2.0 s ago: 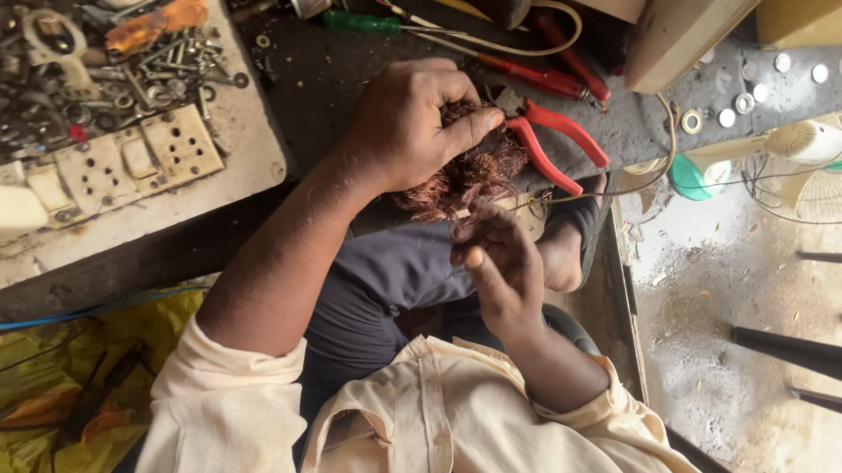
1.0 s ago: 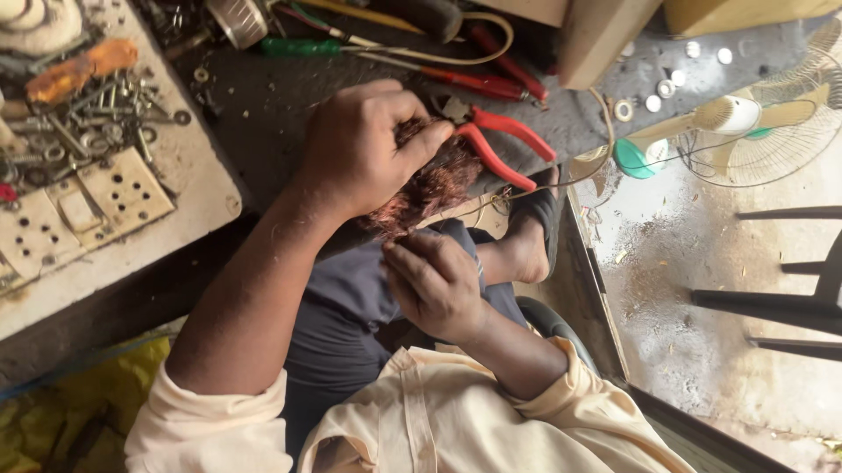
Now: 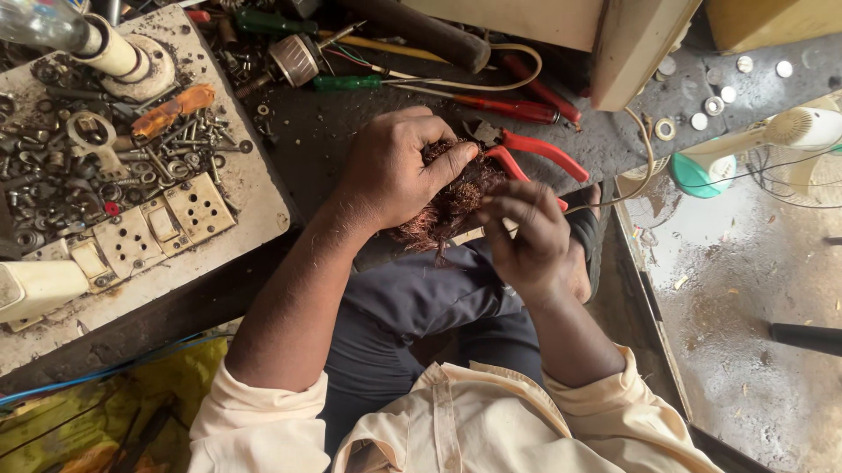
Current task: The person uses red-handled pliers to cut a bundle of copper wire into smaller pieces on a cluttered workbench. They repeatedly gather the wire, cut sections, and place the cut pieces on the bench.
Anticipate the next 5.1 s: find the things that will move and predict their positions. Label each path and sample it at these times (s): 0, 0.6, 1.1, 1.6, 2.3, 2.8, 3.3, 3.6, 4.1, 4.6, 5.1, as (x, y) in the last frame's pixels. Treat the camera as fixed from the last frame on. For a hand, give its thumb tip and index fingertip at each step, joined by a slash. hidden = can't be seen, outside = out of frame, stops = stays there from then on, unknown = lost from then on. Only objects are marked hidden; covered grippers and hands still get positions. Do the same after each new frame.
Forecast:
right hand: (480, 212)/(486, 204) (486, 189)/(493, 180) (489, 195)/(497, 182) (490, 195)/(495, 183) (497, 260)/(511, 247) (490, 289)/(455, 242) (505, 300)/(453, 242) (513, 307)/(455, 237) (504, 308)/(453, 251) (517, 306)/(455, 240) (508, 306)/(453, 238)

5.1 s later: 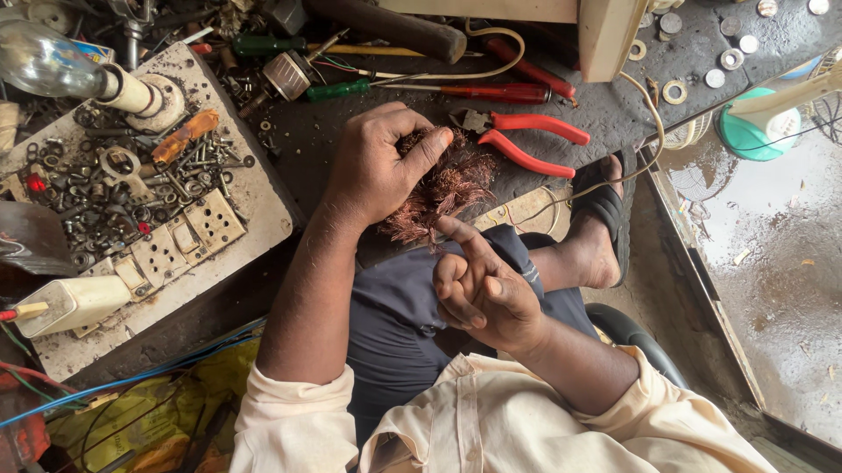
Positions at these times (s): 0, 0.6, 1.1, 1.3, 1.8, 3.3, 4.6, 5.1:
red-handled cutting pliers: (516, 135) (516, 135) (516, 135) (516, 135) (516, 135) (499, 293) (485, 259) (486, 255)
right hand: (496, 284)/(442, 224) (499, 290)/(446, 226) (494, 287)/(444, 224) (490, 286)/(445, 225) (512, 200)/(534, 160) (499, 336)/(489, 296) (502, 300)/(492, 297) (500, 293)/(488, 279)

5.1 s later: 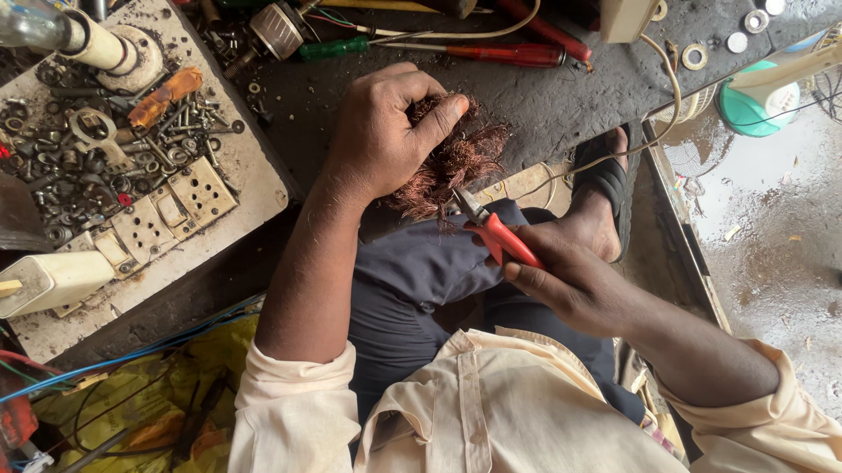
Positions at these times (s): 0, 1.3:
red-handled cutting pliers: (495, 233) (480, 261)
right hand: (510, 271)/(497, 257) (477, 290)/(466, 265)

